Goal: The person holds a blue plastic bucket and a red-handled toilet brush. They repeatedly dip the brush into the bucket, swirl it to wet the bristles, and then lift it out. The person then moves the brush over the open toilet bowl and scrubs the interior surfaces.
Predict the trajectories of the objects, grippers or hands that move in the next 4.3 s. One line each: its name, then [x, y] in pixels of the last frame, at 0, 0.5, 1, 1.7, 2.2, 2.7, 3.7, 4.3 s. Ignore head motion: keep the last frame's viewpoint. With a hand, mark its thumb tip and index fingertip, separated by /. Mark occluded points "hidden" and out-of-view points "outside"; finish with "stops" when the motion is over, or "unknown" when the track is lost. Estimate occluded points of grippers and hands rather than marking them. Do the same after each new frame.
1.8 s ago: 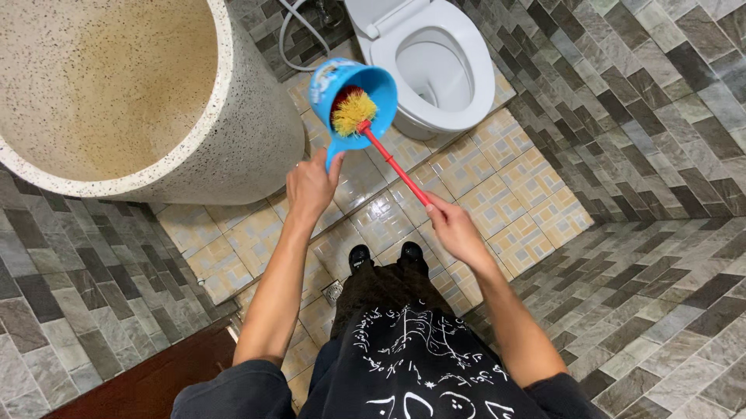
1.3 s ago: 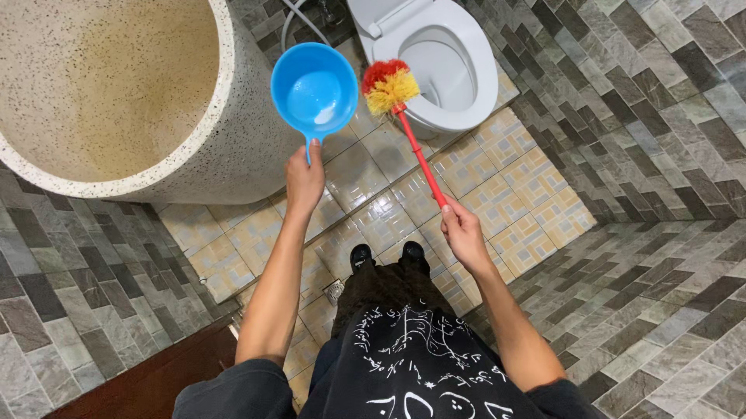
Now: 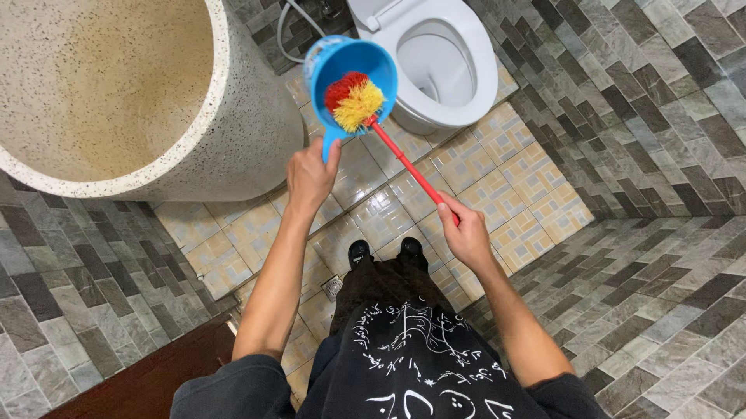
blue plastic water dipper: [350, 85] [372, 97] [365, 112] [362, 122] [363, 116] [361, 110] [320, 74] [357, 101]
red and yellow toilet brush: [385, 140] [386, 131] [386, 136] [382, 139] [380, 141] [377, 139] [378, 120] [387, 128]
left hand: [338, 141]/[328, 153] [349, 152]/[336, 166] [345, 159]/[328, 169] [341, 164]/[326, 176] [343, 161]/[328, 173] [341, 160]/[328, 171] [311, 128]/[308, 146] [332, 150]/[314, 157]
right hand: [442, 205]/[440, 191] [443, 196]/[438, 181] [442, 184]/[445, 172] [440, 184]/[441, 171] [433, 189]/[426, 183] [427, 198]/[415, 197] [437, 196]/[436, 185] [448, 183]/[446, 166]

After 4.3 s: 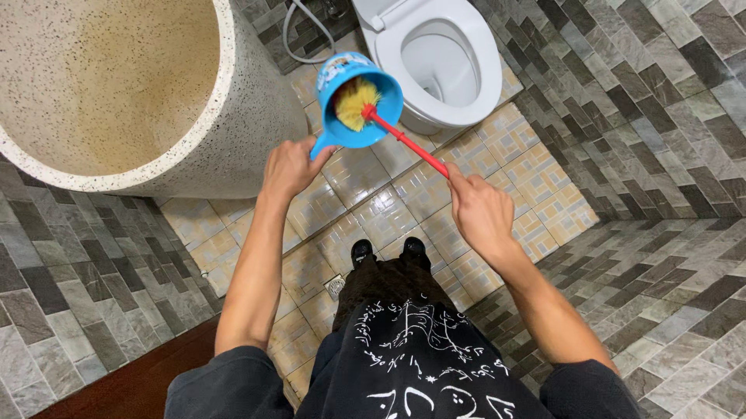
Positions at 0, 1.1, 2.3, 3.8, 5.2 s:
blue plastic water dipper: [359, 101] [358, 120] [359, 121] [319, 73] [353, 81]
red and yellow toilet brush: [389, 128] [380, 145] [380, 144] [423, 122] [403, 85]
left hand: [334, 150]/[317, 156] [334, 167]/[318, 170] [336, 163]/[317, 169] [308, 126]/[318, 129] [344, 140]/[339, 148]
right hand: [450, 183]/[448, 166] [439, 186]/[425, 188] [433, 186]/[425, 185] [460, 206]/[451, 212] [426, 178]/[430, 195]

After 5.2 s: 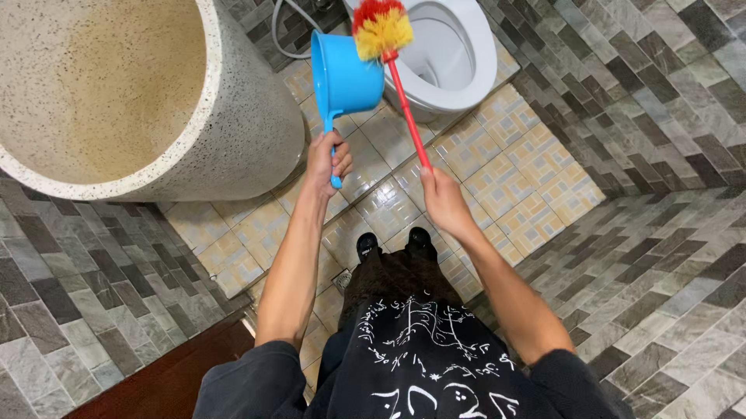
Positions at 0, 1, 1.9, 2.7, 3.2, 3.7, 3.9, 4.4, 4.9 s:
blue plastic water dipper: [345, 76] [337, 63] [307, 35] [312, 34] [322, 39] [345, 54] [324, 47] [301, 43] [301, 53]
red and yellow toilet brush: [395, 77] [392, 66] [397, 116] [394, 118] [413, 91] [425, 79] [412, 104] [385, 119] [377, 117]
left hand: [340, 136]/[335, 144] [336, 129]/[333, 131] [317, 103]/[314, 112] [328, 108]/[321, 118] [334, 118]/[327, 124] [344, 134]/[337, 138] [332, 127]/[325, 132] [325, 110]/[320, 118] [329, 114]/[327, 122]
right hand: [424, 169]/[429, 186] [419, 160]/[421, 177] [419, 194]/[421, 210] [417, 200]/[419, 207] [429, 180]/[433, 191] [440, 174]/[441, 184] [431, 189]/[435, 197] [418, 196]/[427, 202] [413, 192]/[425, 197]

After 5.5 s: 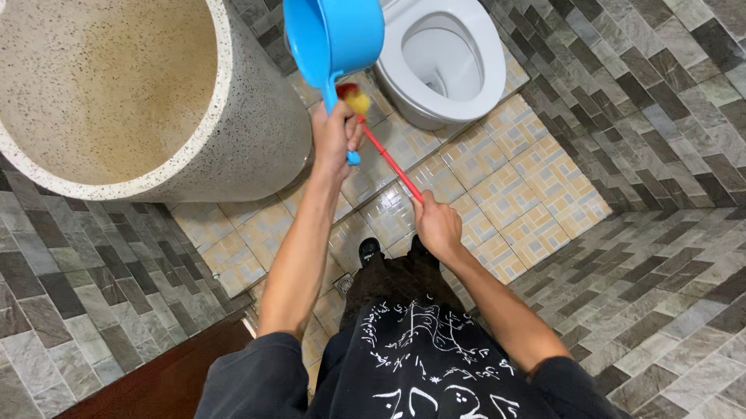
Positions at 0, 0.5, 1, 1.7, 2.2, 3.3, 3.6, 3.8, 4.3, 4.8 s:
blue plastic water dipper: [333, 37] [326, 41] [315, 48] [339, 62] [344, 66] [340, 62] [384, 72] [365, 69] [360, 74] [336, 59]
red and yellow toilet brush: [373, 139] [408, 124] [398, 123] [406, 113] [360, 131] [416, 119] [368, 122] [400, 135] [421, 134] [420, 121]
left hand: [350, 106]/[346, 113] [330, 106]/[341, 106] [331, 114]/[339, 111] [345, 116]/[362, 128] [348, 123]/[359, 137] [341, 120]/[354, 132] [365, 128]/[376, 142] [354, 129]/[364, 139] [345, 127]/[357, 140] [334, 119]/[348, 129]
right hand: [413, 199]/[424, 205] [429, 199]/[432, 210] [426, 199]/[431, 207] [436, 187]/[442, 196] [412, 193]/[424, 201] [450, 182]/[457, 195] [424, 178]/[435, 190] [449, 187]/[457, 196] [464, 186]/[473, 203] [453, 182]/[460, 203]

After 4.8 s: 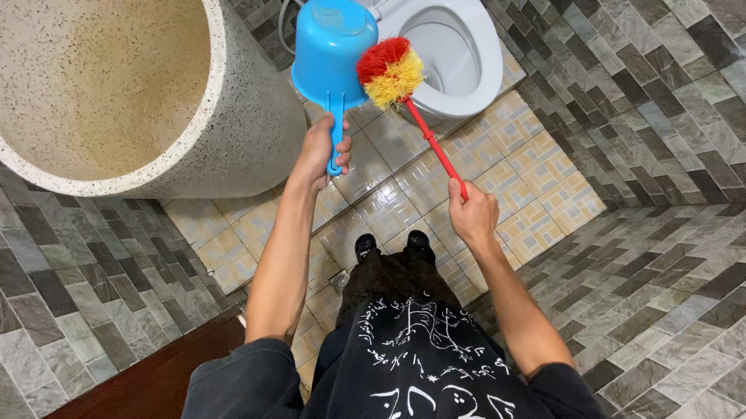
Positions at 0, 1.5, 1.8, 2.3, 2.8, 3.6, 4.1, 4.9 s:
blue plastic water dipper: [333, 54] [368, 81] [336, 74] [334, 83] [343, 89] [348, 97] [338, 91] [350, 98]
red and yellow toilet brush: [418, 118] [433, 90] [411, 106] [407, 115] [411, 116] [396, 111] [402, 117] [401, 110]
left hand: [331, 114]/[346, 125] [353, 139]/[357, 156] [327, 128]/[333, 148] [325, 135]/[333, 151] [338, 143]/[345, 158] [340, 145]/[349, 161] [332, 139]/[338, 159] [341, 143]/[345, 163]
right hand: [452, 180]/[459, 200] [451, 173]/[455, 188] [437, 183]/[445, 200] [433, 191]/[440, 206] [444, 193]/[448, 211] [430, 190]/[436, 207] [430, 196]/[438, 212] [426, 190]/[434, 203]

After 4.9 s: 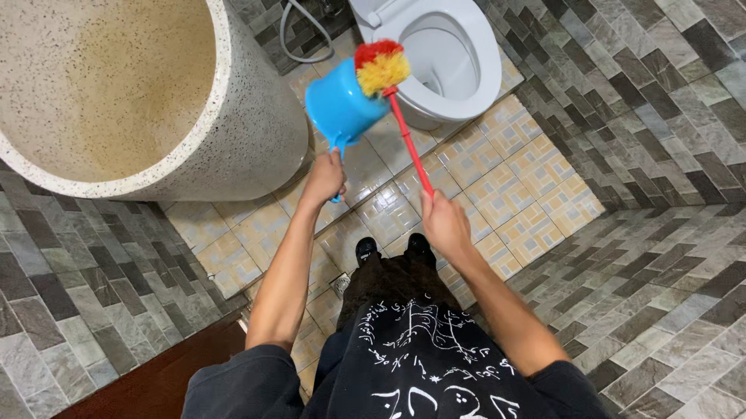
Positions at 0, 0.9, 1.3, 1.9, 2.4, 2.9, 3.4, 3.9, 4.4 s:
blue plastic water dipper: [346, 101] [350, 93] [356, 94] [338, 65] [334, 64] [377, 92] [332, 67] [326, 67] [311, 64]
red and yellow toilet brush: [397, 113] [405, 105] [422, 102] [431, 95] [421, 122] [395, 104] [427, 120] [403, 113] [398, 116]
left hand: [338, 147]/[343, 166] [337, 144]/[339, 164] [339, 142]/[340, 161] [330, 130]/[338, 144] [325, 128]/[337, 140] [350, 138]/[350, 148] [318, 127]/[324, 139] [317, 125]/[322, 139] [306, 125]/[313, 137]
right hand: [423, 191]/[432, 204] [429, 191]/[435, 205] [442, 187]/[447, 199] [457, 186]/[453, 196] [447, 206]/[444, 207] [432, 189]/[434, 168] [450, 206]/[441, 205] [431, 196]/[428, 193] [430, 197]/[429, 194]

